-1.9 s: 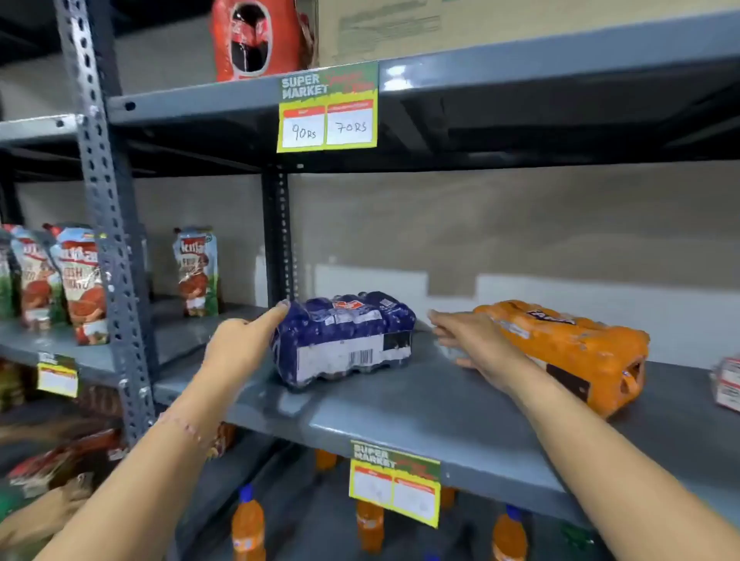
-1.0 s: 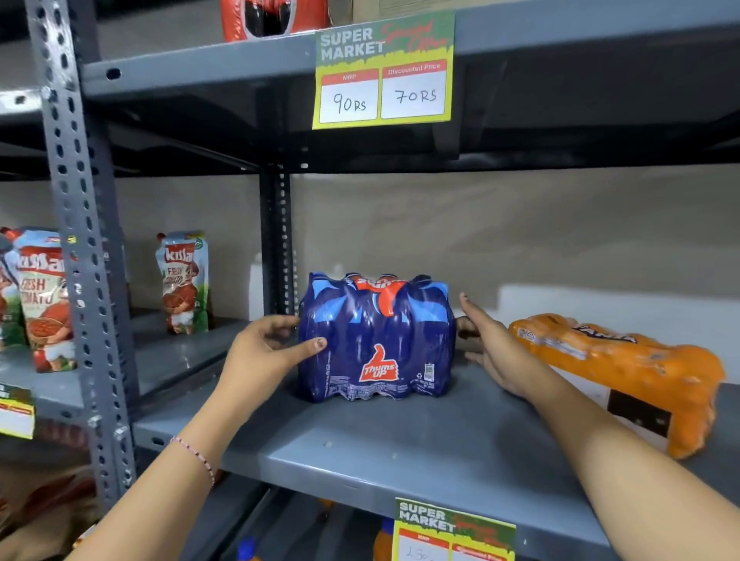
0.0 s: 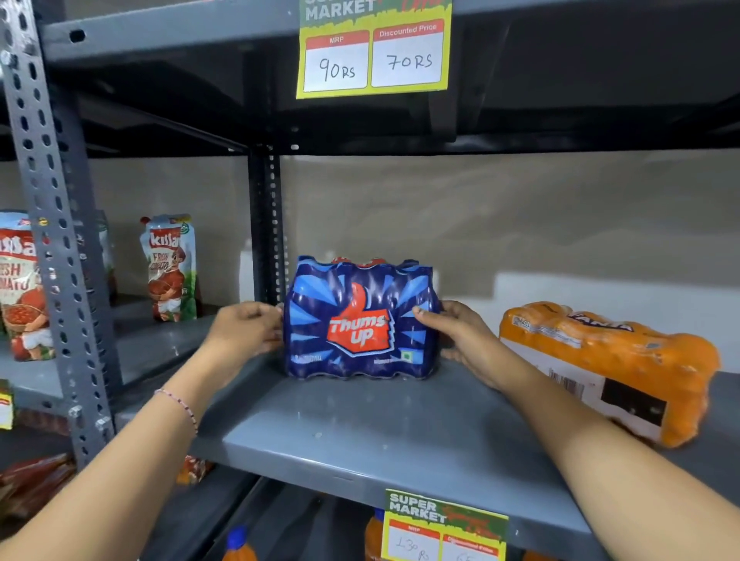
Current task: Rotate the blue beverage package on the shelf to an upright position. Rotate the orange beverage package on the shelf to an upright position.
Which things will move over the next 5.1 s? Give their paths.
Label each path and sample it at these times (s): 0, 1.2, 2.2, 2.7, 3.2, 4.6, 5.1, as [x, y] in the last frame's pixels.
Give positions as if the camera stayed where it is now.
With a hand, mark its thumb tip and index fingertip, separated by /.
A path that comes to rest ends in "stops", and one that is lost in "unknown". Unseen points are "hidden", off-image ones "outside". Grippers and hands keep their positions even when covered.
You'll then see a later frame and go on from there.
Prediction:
blue Thums Up bottle pack: [361, 320] [354, 361] [457, 370] stops
orange Fanta bottle pack: [608, 368] [608, 368] [572, 346] [578, 354] [593, 370] [608, 398] [611, 397]
left hand: [283, 314]/[287, 320] [290, 334]/[284, 329] [533, 338]/[530, 315] [546, 335]/[519, 324] [647, 419]/[608, 355] [617, 371]/[564, 363] unknown
right hand: [411, 313]/[419, 309] [502, 350]/[511, 347] [703, 395]/[658, 333] outside outside/[724, 351] outside outside

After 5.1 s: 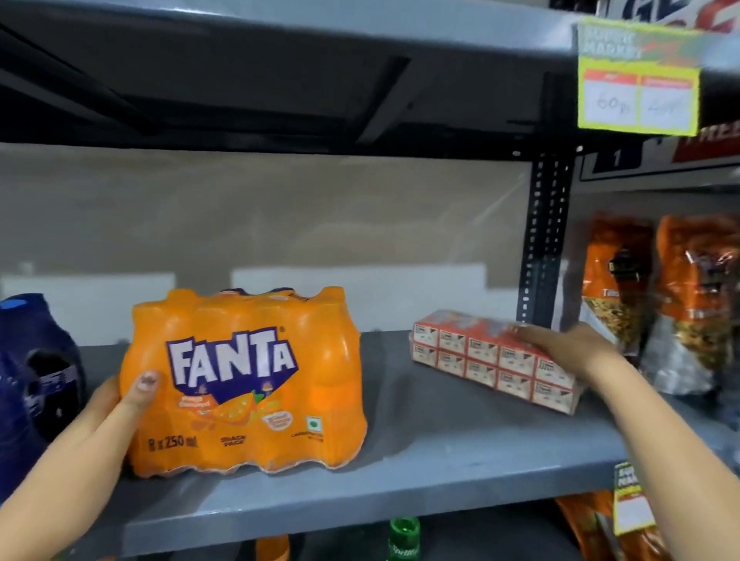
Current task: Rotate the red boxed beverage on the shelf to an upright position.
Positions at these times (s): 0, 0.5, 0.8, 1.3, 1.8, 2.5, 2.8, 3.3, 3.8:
orange Fanta bottle pack: [252, 379] [234, 380] stops
red Maaza carton pack: [495, 359] [476, 364] [480, 363] [463, 345] [441, 355] [447, 356] [453, 343] [461, 350] [480, 382]
right hand: [512, 327]/[551, 356] [499, 381]/[541, 337] [538, 381]/[553, 339] [527, 345]/[526, 318] [535, 365]/[485, 344] [544, 386]/[523, 347] [545, 344]/[525, 330] [547, 310]/[528, 326] [602, 337]/[565, 351]

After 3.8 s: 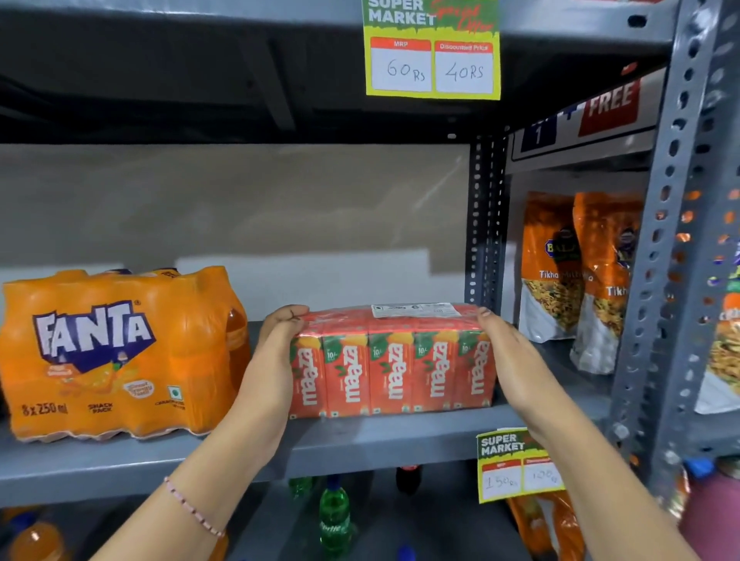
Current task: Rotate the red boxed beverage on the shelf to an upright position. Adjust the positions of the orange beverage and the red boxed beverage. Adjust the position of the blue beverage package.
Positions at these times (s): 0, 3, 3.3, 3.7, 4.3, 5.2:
orange Fanta bottle pack: [121, 354] [163, 365] [156, 359] [153, 358] [137, 359] [137, 359]
left hand: [294, 312]/[310, 309] [76, 414]/[74, 384] [73, 405]/[83, 377] [20, 398]/[26, 368] outside outside
right hand: [482, 311]/[455, 327] [298, 388]/[365, 336] [199, 411]/[269, 354] [194, 407]/[265, 348] outside outside

